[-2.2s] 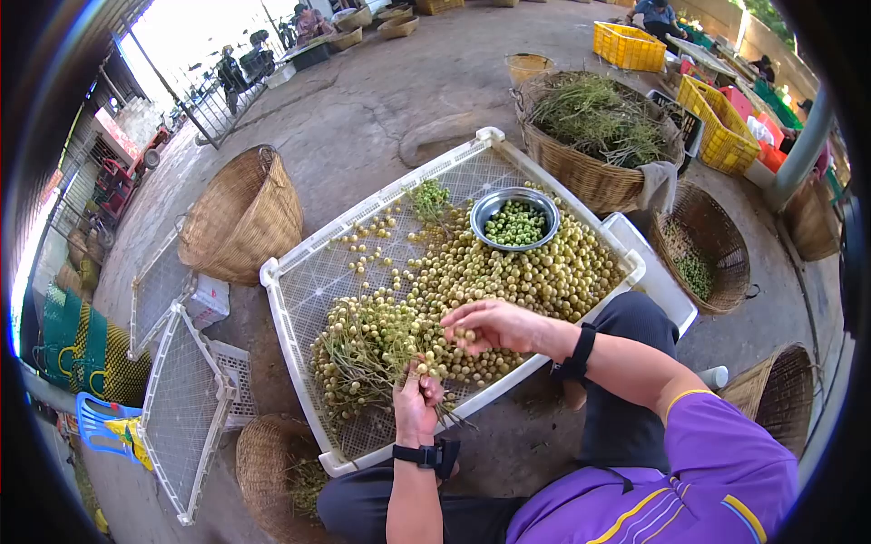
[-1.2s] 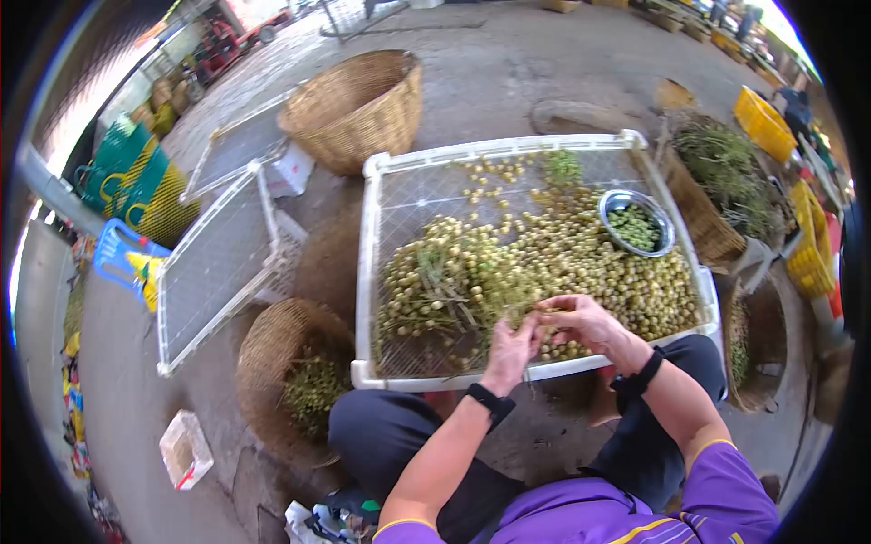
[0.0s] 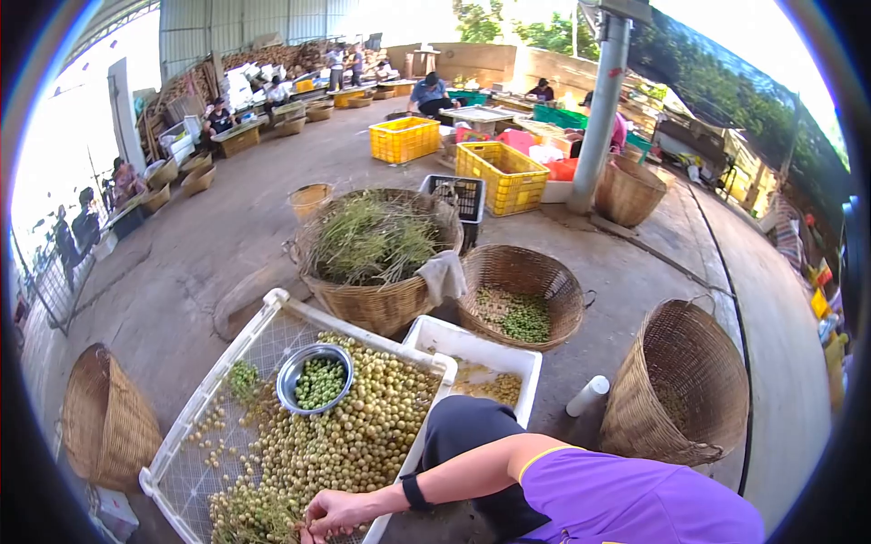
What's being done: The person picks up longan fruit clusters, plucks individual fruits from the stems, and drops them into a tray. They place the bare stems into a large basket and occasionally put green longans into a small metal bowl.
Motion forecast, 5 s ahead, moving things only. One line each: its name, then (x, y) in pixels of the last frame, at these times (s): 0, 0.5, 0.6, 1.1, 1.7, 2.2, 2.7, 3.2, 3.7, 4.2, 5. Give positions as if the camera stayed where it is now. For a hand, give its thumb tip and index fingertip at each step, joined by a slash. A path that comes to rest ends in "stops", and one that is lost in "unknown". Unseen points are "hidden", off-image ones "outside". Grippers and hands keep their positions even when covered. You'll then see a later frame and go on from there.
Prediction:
bunch of longan stems with fruit: (287, 528) (300, 533) (303, 534) (300, 518) (302, 517) (327, 525) (314, 542) outside outside outside outside

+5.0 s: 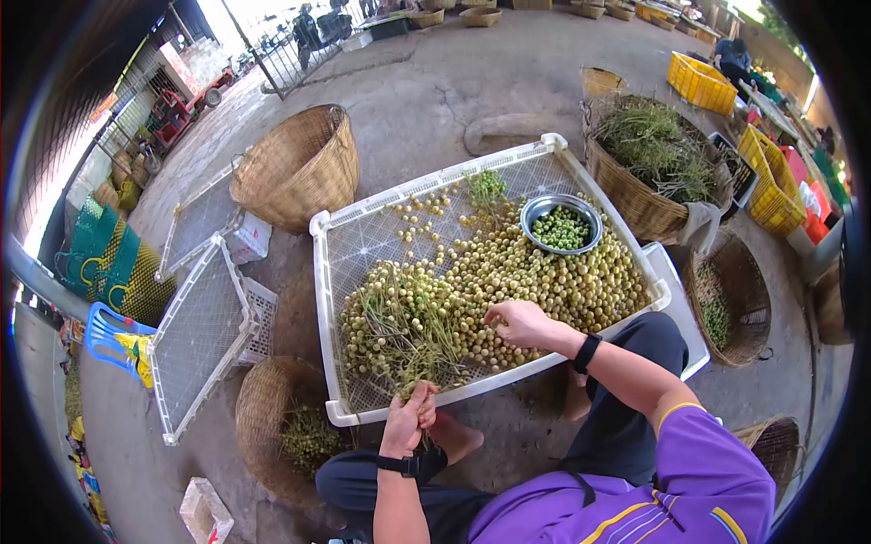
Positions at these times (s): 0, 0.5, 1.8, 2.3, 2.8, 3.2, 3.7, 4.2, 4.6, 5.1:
bunch of longan stems with fruit: (415, 375) (380, 400) (421, 321) (387, 324) (405, 333) (396, 347) (484, 322) (489, 327) (467, 336) (467, 327)
small longan sprig: hidden hidden (457, 316) (474, 300) (477, 313) (501, 282) hidden hidden hidden hidden
left hand: (422, 384)/(433, 394) (388, 395)/(404, 398) (438, 328)/(440, 332) (403, 337)/(406, 335) (420, 348)/(422, 347) (407, 361)/(416, 358) (496, 330)/(503, 336) (490, 345)/(500, 344) (473, 355)/(482, 349) (484, 342)/(484, 343)
right hand: (495, 328)/(490, 326) (444, 347)/(467, 353) (459, 343)/(462, 334) (504, 301)/(500, 296) (521, 328)/(508, 310) (535, 289)/(524, 273) (524, 335)/(514, 316) (513, 383)/(505, 357) (509, 339)/(512, 327) (492, 344)/(501, 332)

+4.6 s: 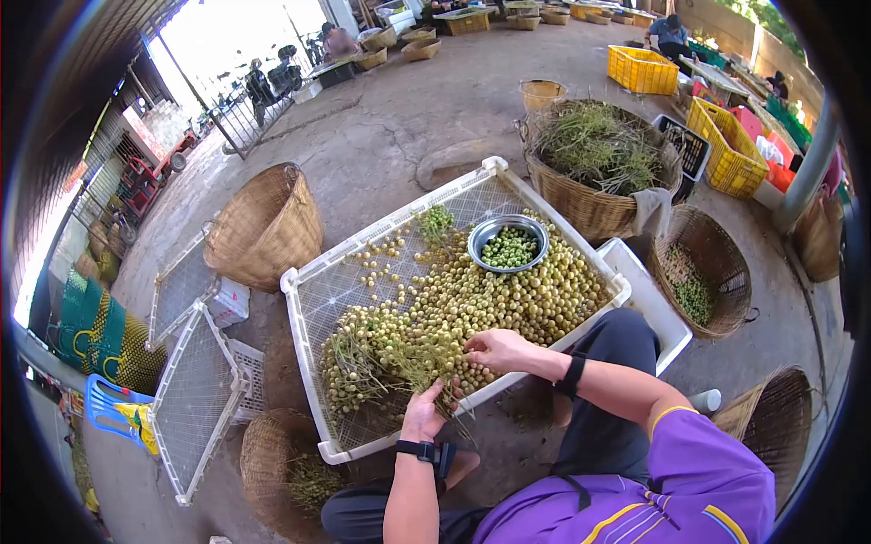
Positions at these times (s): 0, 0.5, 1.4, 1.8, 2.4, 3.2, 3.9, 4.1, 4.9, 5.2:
bunch of longan stems with fruit: (430, 364) (430, 356) (417, 350) (415, 350) (418, 356) (421, 351) (433, 350) (432, 349) (398, 325) (421, 326)
left hand: (440, 381)/(448, 374) (449, 368)/(450, 369) (416, 367)/(421, 373) (420, 368)/(422, 373) (430, 374)/(429, 369) (432, 367)/(432, 367) (442, 364)/(443, 362) (442, 361)/(444, 359) (408, 334)/(410, 343) (434, 340)/(434, 339)
right hand: (468, 361)/(471, 350) (454, 368)/(463, 356) (458, 324)/(448, 313) (464, 317)/(455, 321) (459, 335)/(450, 336) (448, 351)/(448, 338) (450, 354)/(453, 341) (451, 353)/(453, 339) (447, 323)/(445, 332) (444, 333)/(442, 342)

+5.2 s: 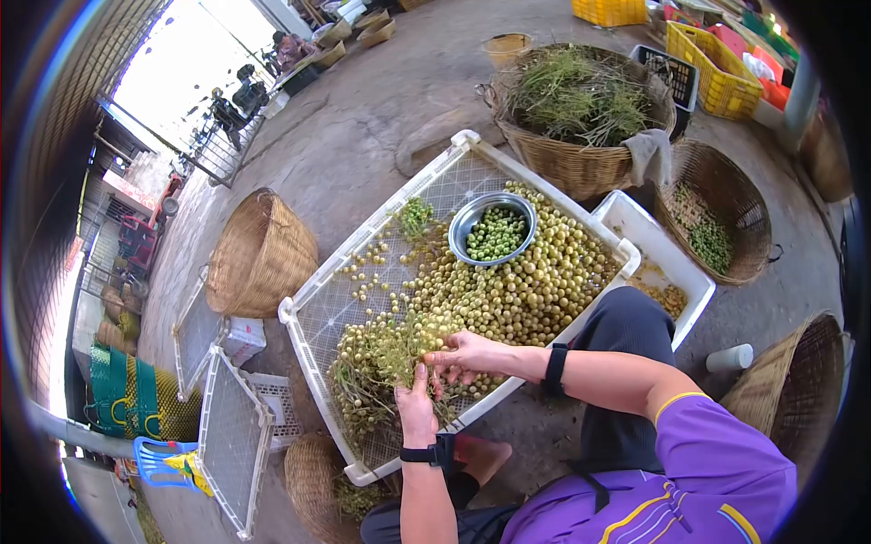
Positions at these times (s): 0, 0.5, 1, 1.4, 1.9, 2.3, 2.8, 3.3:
bunch of longan stems with fruit: (406, 350) (408, 359) (391, 366) (405, 363) (400, 358) (407, 354) (401, 358) (400, 359)
left hand: (421, 363)/(423, 360) (431, 371)/(432, 372) (413, 377)/(412, 381) (427, 373)/(424, 372) (400, 372)/(416, 372) (404, 370)/(419, 358) (397, 372)/(414, 365) (406, 374)/(414, 381)
right hand: (428, 356)/(433, 360) (435, 362)/(450, 364) (438, 345)/(436, 351) (431, 360)/(435, 364) (441, 329)/(436, 331) (429, 370)/(429, 372) (444, 352)/(442, 372) (430, 376)/(436, 384)

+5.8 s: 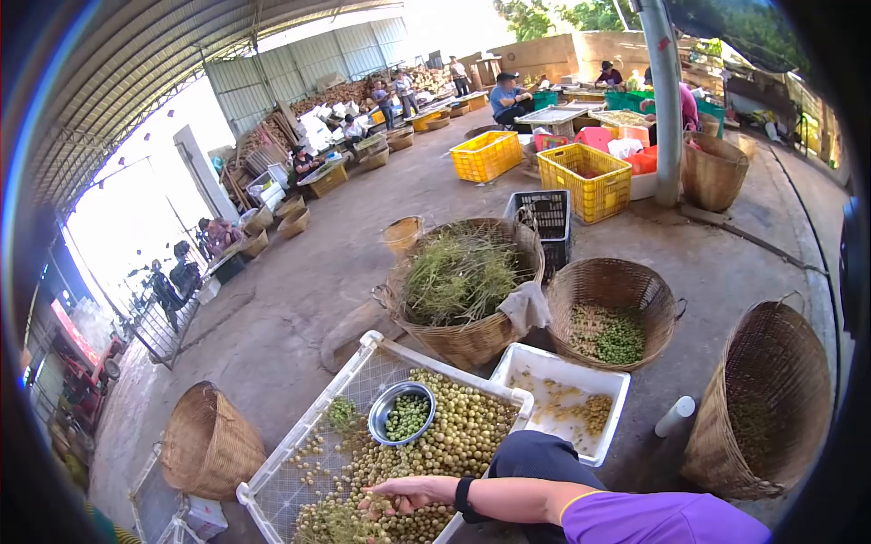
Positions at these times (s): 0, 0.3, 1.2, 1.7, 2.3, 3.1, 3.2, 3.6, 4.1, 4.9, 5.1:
bunch of longan stems with fruit: hidden (351, 526) (341, 524) (327, 523) (332, 526) (337, 525) (334, 521) (330, 520) (329, 519) (329, 526) (333, 525)

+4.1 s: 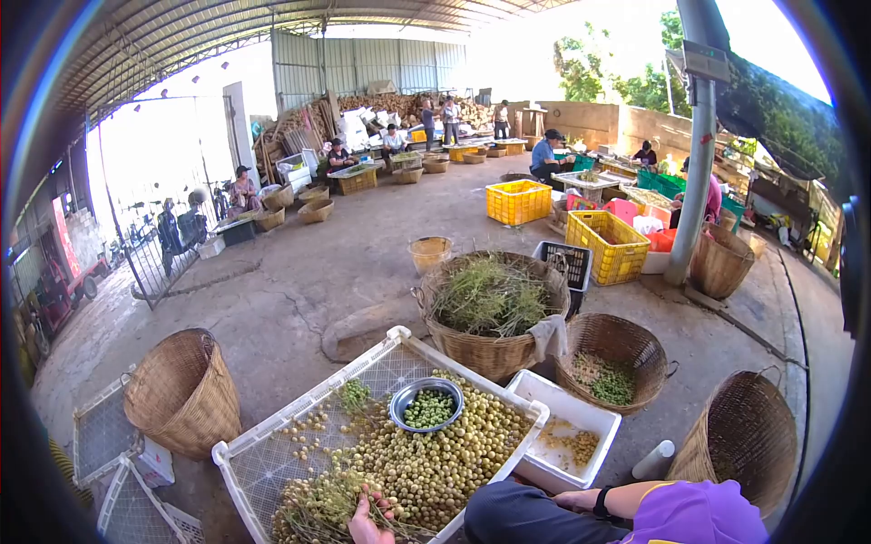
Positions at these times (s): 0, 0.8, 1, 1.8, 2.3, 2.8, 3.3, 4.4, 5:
right hand: (544, 501)/(546, 511) (478, 468)/(479, 467) (454, 474)/(458, 473) (444, 476)/(445, 478) (415, 478)/(417, 482) (390, 485)/(394, 485) (392, 470)/(388, 469) (380, 480)/(378, 478) (397, 488)/(392, 489)

